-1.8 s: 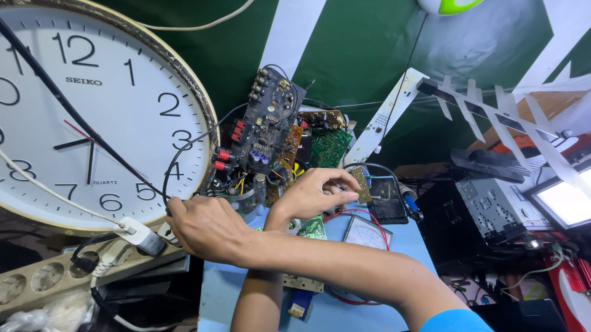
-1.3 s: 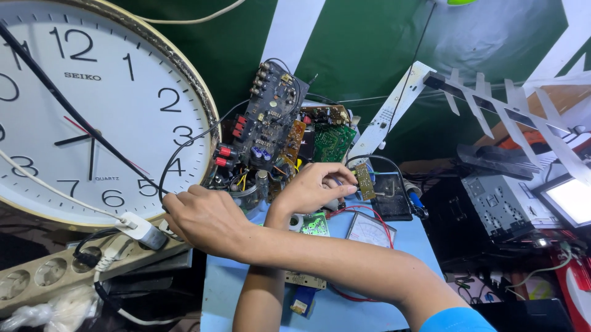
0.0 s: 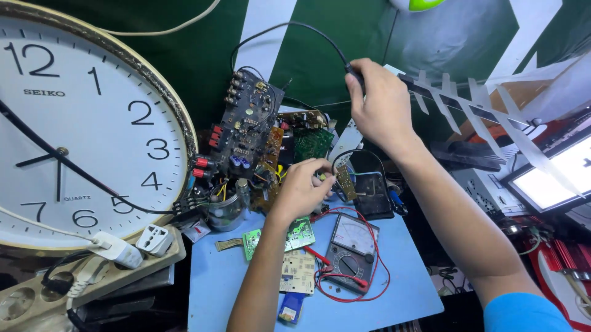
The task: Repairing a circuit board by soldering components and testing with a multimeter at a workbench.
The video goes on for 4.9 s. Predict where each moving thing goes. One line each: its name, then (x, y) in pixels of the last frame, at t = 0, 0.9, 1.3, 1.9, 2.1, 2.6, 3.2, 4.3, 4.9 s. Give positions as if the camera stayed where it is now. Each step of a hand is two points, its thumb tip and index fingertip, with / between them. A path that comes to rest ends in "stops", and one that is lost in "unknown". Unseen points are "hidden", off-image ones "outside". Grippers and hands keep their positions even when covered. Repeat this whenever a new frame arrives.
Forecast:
thin wooden-handled brush: hidden hidden (372, 91) (365, 239) (359, 229) (369, 229) (333, 179) (319, 192) (315, 189)
black cable with plug: (291, 24) (284, 104) (287, 108) stops
left hand: (333, 177)/(334, 177) (331, 160)/(332, 149) (342, 188)/(341, 181) (325, 174)/(329, 160) (314, 180)/(318, 164) (355, 218)/(362, 214) (322, 195)/(325, 193) (301, 201)/(303, 191) (301, 199)/(305, 190)
right hand: (349, 79)/(350, 72) (334, 122)/(333, 118) (412, 87)/(419, 87) (317, 213)/(320, 205) (316, 197)/(320, 188) (320, 180)/(319, 178) (325, 186)/(320, 176) (314, 185)/(313, 186) (312, 182)/(310, 185)

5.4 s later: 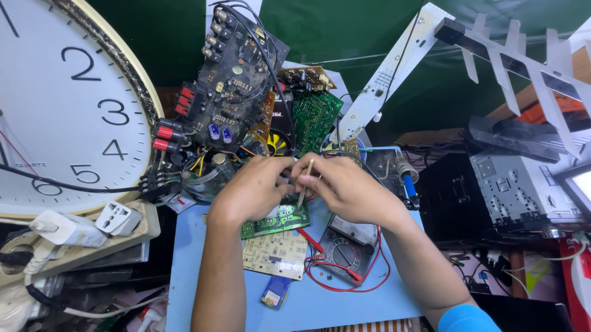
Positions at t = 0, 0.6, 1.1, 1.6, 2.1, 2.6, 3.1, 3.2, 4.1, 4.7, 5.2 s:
thin wooden-handled brush: (305, 184) (320, 173) (302, 167) (272, 160) (274, 159) (276, 160) (274, 160) (275, 160) (284, 164) stops
left hand: (286, 189)/(295, 169) (288, 192)/(293, 179) (298, 186)/(304, 177) (275, 171)/(279, 162) (275, 170)/(282, 163) (276, 170)/(281, 161) (273, 172)/(280, 164) (274, 172)/(280, 164) (285, 180)/(291, 171) stops
right hand: (303, 170)/(296, 168) (307, 172)/(305, 171) (297, 170)/(294, 165) (301, 212)/(295, 206) (300, 206)/(298, 201) (301, 205)/(298, 202) (306, 195)/(302, 190) (307, 194)/(303, 189) (307, 195)/(307, 194) (315, 196)/(311, 196) (312, 203)/(304, 189)

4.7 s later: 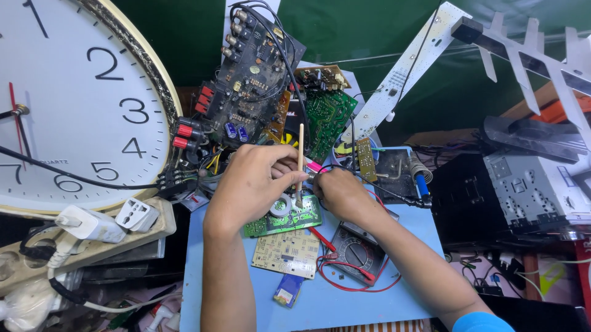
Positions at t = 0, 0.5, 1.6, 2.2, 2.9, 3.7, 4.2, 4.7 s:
thin wooden-handled brush: (300, 163) (302, 162) (281, 196) (326, 158) (371, 133) (271, 217) (280, 208) (263, 218)
white solder spool: (281, 206) (281, 206) (287, 208) (317, 182) (337, 162) (274, 236) (221, 245) (223, 243)
green rectangular circuit board: (284, 218) (284, 218) (284, 227) (309, 228) (323, 236) (295, 264) (295, 264) (270, 260)
left hand: (301, 179)/(306, 168) (301, 179)/(308, 167) (276, 246)/(273, 208) (267, 217)/(278, 203) (279, 244)/(268, 215) (283, 254)/(255, 218) (216, 243)/(213, 235) (231, 249)/(217, 236)
right hand: (327, 196)/(323, 196) (325, 203)/(317, 188) (292, 223)/(291, 197) (315, 198)/(326, 175) (331, 174)/(343, 158) (263, 250)/(286, 229) (297, 202)/(289, 190) (266, 232)/(264, 220)

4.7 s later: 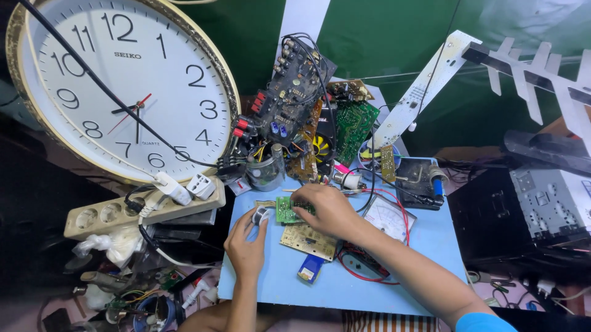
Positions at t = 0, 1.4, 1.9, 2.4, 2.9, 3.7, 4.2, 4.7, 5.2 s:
white solder spool: (260, 216) (299, 219) (293, 188) (278, 185) (252, 178) (222, 159) stops
clear-handled screwdriver: (278, 159) (278, 159) (278, 159) (278, 159) (278, 159) hidden hidden (276, 148) (280, 143)
left hand: (266, 222)/(256, 210) (293, 204)/(287, 199) (284, 195)/(281, 187) (279, 200)/(267, 188) (248, 203)/(256, 192) (318, 162)/(313, 171) (292, 165)/(281, 149) (280, 151)/(272, 144) (281, 141)/(273, 140)
right hand: (295, 208)/(294, 199) (300, 206)/(288, 194) (294, 193)/(287, 180) (285, 191)/(282, 175) (258, 189)/(254, 174) (243, 155)/(250, 145) (292, 169)/(294, 160) (286, 172)/(285, 156) (287, 166)/(288, 150)

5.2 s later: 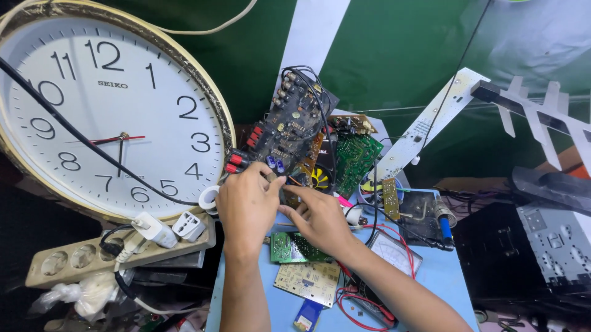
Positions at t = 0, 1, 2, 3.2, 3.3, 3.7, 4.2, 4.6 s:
green rectangular circuit board: (298, 248) (315, 245) (309, 246) (311, 245) (311, 247) (312, 244) stops
clear-handled screwdriver: (277, 182) (336, 202) (327, 208) (329, 208) (329, 209) (330, 212) stops
left hand: (280, 182)/(270, 179) (304, 221)/(304, 211) (291, 225)/(295, 227) (288, 222)/(293, 232) stops
right hand: (285, 207)/(286, 189) (329, 208)/(332, 188) (318, 219)/(316, 199) (315, 210)/(317, 203) (315, 212)/(319, 206) (313, 217)/(325, 211) stops

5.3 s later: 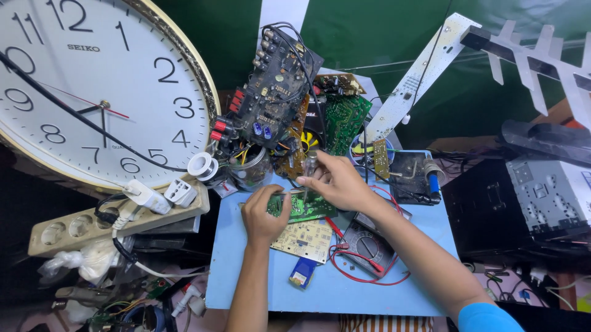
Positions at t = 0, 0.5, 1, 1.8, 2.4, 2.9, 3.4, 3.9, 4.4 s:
clear-handled screwdriver: (308, 175) (256, 205) (249, 213) (231, 229) stops
red multimeter probe: (333, 227) (333, 227) (336, 228) (336, 206) (280, 174) (293, 195) (167, 213) (69, 113) (81, 72)
left hand: (289, 194)/(285, 193) (261, 204)/(258, 196) (252, 221)/(242, 218) (342, 214)/(341, 205) (289, 187)/(288, 175) (303, 207)/(303, 196) (217, 188)/(201, 188) (155, 136)/(130, 107) (148, 69)/(111, 52)
right hand: (300, 182)/(305, 174) (322, 220)/(336, 212) (344, 235)/(339, 231) (365, 204)/(368, 192) (357, 255)/(367, 259) (333, 192)/(335, 190) (360, 211)/(355, 204) (349, 247)/(345, 238) (354, 277)/(331, 274)

